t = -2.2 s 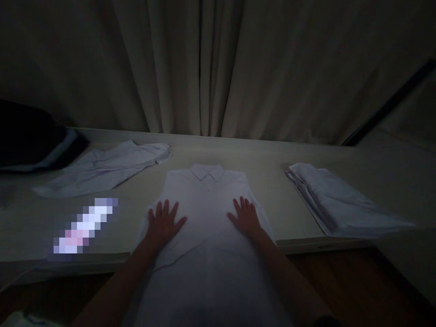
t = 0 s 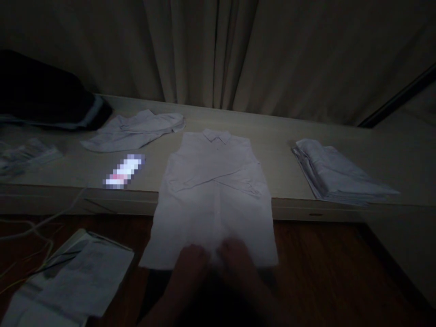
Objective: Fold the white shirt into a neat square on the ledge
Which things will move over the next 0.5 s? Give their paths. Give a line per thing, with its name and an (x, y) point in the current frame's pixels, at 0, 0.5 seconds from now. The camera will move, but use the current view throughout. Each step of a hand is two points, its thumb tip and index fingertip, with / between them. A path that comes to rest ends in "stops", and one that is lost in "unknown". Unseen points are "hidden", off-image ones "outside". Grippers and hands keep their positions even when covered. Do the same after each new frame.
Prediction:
right hand: (220, 262)/(221, 258) (228, 246)/(227, 251)

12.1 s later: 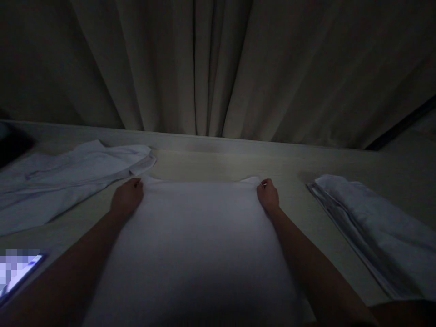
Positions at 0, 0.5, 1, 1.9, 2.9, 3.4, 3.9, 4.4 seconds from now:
white collared shirt: (199, 250) (199, 251) (200, 240) (200, 240) (196, 238) (198, 241) (196, 241) (199, 243)
left hand: (142, 182)/(141, 181) (154, 185)/(146, 175) (176, 200)/(166, 187) (195, 206)/(187, 189) (201, 209)/(193, 191) (201, 209)/(192, 191) (195, 208)/(192, 195) (194, 207)/(193, 189)
right hand: (261, 185)/(261, 183) (253, 185)/(255, 175) (233, 194)/(237, 184) (215, 201)/(220, 187) (229, 186)/(231, 184) (233, 201)/(230, 201) (229, 180)/(227, 182) (232, 201)/(234, 198)

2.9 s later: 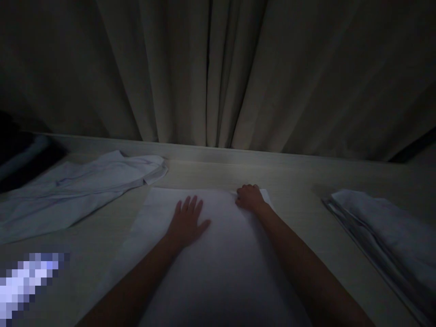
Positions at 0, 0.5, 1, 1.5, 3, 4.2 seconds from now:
left hand: (210, 221)/(203, 202) (210, 221)/(201, 202) (204, 220)/(201, 206) (203, 219)/(203, 200) (199, 219)/(201, 201) (204, 195)/(205, 187)
right hand: (239, 198)/(240, 196) (243, 215)/(240, 214) (239, 192)/(236, 194) (242, 215)/(244, 211) (230, 191)/(229, 186) (225, 193)/(224, 194)

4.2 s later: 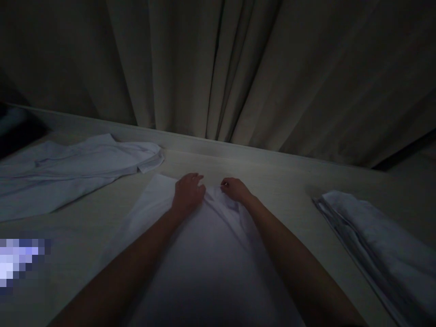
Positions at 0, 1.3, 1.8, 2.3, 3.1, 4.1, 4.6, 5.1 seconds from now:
white collared shirt: (199, 250) (197, 255) (201, 251) (200, 251) (202, 258) stops
left hand: (202, 187)/(203, 180) (154, 184)/(148, 188) (151, 180)/(147, 175) unknown
right hand: (223, 187)/(221, 188) (264, 253)/(259, 229) (270, 187)/(270, 190) (262, 186)/(265, 179) (257, 263)/(260, 239) outside outside (275, 308)/(274, 278)

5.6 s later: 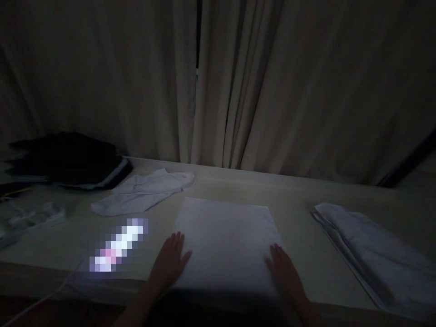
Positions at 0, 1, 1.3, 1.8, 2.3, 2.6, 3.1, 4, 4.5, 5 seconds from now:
left hand: (189, 251)/(184, 235) (197, 227)/(191, 215) (198, 220)/(193, 210) (202, 209)/(195, 200) (200, 207)/(191, 199) (200, 205)/(192, 196) (176, 264)/(175, 246) (204, 318)/(213, 288) (191, 299)/(201, 271) (175, 297)/(180, 270)
right hand: (267, 259)/(268, 247) (261, 231)/(265, 223) (260, 222)/(264, 216) (254, 212)/(258, 207) (255, 210)/(261, 205) (257, 210)/(263, 204) (273, 258)/(276, 247) outside/(244, 295) (248, 313)/(237, 278) (276, 314)/(274, 283)

